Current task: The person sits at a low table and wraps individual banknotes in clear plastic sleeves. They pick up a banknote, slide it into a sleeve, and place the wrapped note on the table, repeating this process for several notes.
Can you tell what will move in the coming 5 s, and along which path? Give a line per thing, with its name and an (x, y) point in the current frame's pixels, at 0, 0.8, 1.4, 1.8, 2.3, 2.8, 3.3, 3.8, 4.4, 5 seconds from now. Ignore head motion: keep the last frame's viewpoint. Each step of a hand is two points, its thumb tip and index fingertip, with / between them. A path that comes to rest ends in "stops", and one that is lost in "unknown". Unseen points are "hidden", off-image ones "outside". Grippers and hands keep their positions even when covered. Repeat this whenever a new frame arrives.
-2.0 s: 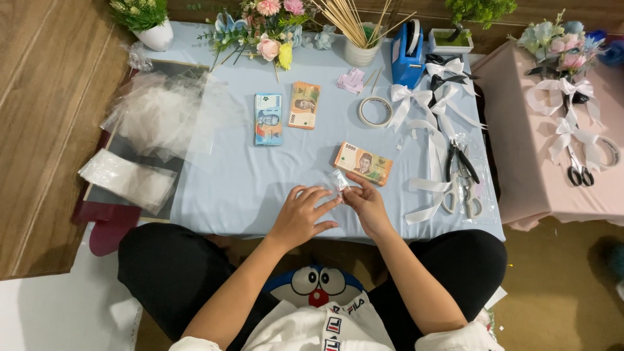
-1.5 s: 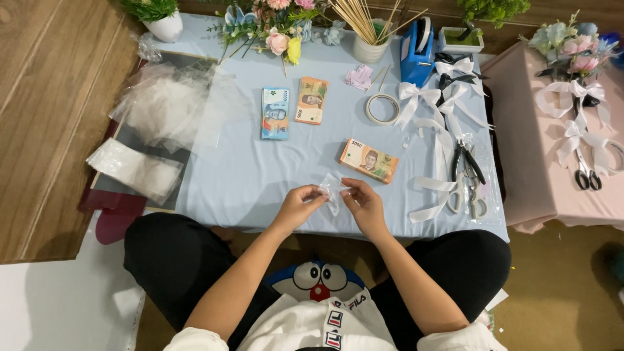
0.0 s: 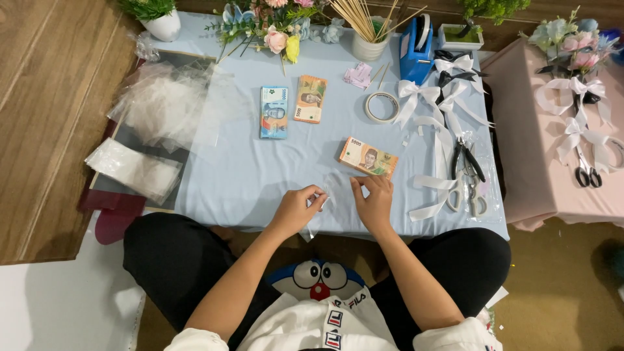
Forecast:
clear plastic sleeve: (315, 212) (350, 185) (314, 200) (310, 187) (306, 188) (298, 184) (285, 175) stops
orange 5000 banknote: (369, 157) (369, 157) (369, 157) (369, 157) (369, 157) (369, 157) (368, 157) (369, 156) (343, 182) (327, 188)
left hand: (324, 200)/(326, 199) (311, 185)/(313, 179) (320, 190)/(324, 188) (314, 185)/(312, 176) (316, 192)/(316, 184) (314, 187)/(313, 182) (299, 177)/(296, 170) (300, 173)/(297, 168) (294, 168)/(293, 165) (295, 166)/(293, 163)
right hand: (352, 180)/(353, 184) (373, 172)/(365, 178) (334, 202)/(330, 210) (336, 196)/(328, 200) (336, 193)/(330, 198) (339, 188)/(335, 186) (380, 163)/(393, 148) (383, 159)/(393, 154) (354, 183)/(358, 181) (339, 192)/(340, 192)

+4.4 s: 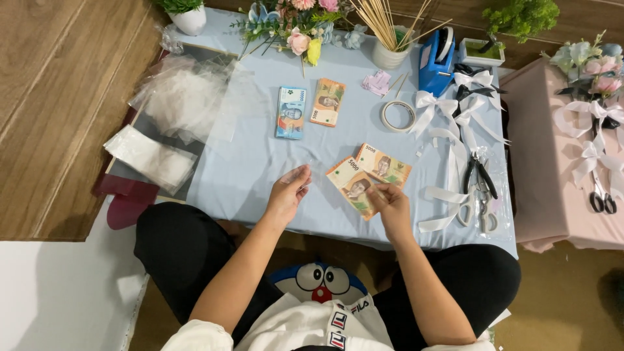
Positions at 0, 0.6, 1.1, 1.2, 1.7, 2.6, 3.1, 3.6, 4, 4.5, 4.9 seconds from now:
clear plastic sleeve: (295, 175) (296, 174) (300, 176) (300, 175) (302, 170) (304, 170) (309, 176) (316, 185) (320, 189) (328, 191) (331, 191)
orange 5000 banknote: (356, 188) (339, 193) (336, 197) (337, 197) (339, 199) (340, 199) (338, 198) (334, 195) stops
left hand: (309, 170)/(307, 167) (309, 168)/(307, 165) (315, 170)/(312, 164) (316, 171)/(313, 165) (319, 174)/(316, 167) (322, 178)/(320, 172) (327, 183)/(324, 178) (331, 185)/(326, 182) (335, 188)/(327, 184) (336, 187)/(328, 185) (341, 189)/(335, 188)
right hand: (367, 190)/(370, 188) (351, 197)/(351, 197) (347, 199)/(348, 197) (348, 199)/(349, 197) (348, 200)/(349, 196) (350, 198)/(350, 194) (346, 197)/(347, 194) (342, 196)/(344, 192) (340, 196)/(343, 191) (342, 198)/(349, 200) (341, 197)/(348, 203)

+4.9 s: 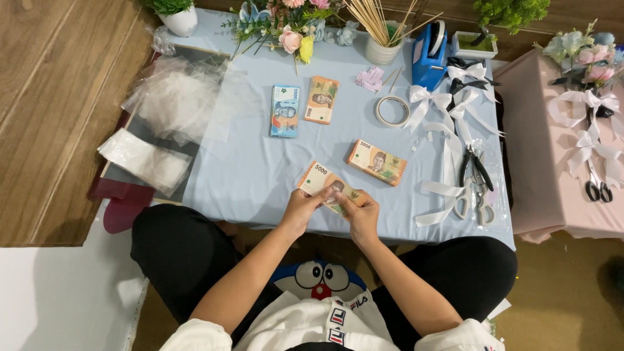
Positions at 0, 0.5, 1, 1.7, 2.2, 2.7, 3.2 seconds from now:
left hand: (337, 186)/(331, 185) (332, 180)/(326, 183) (331, 180)/(325, 187) (337, 185)/(327, 192) (313, 175)/(313, 178) stops
right hand: (337, 194)/(344, 201) (337, 195)/(349, 207) (341, 193)/(353, 210) (333, 195)/(340, 206) (336, 192)/(348, 208) stops

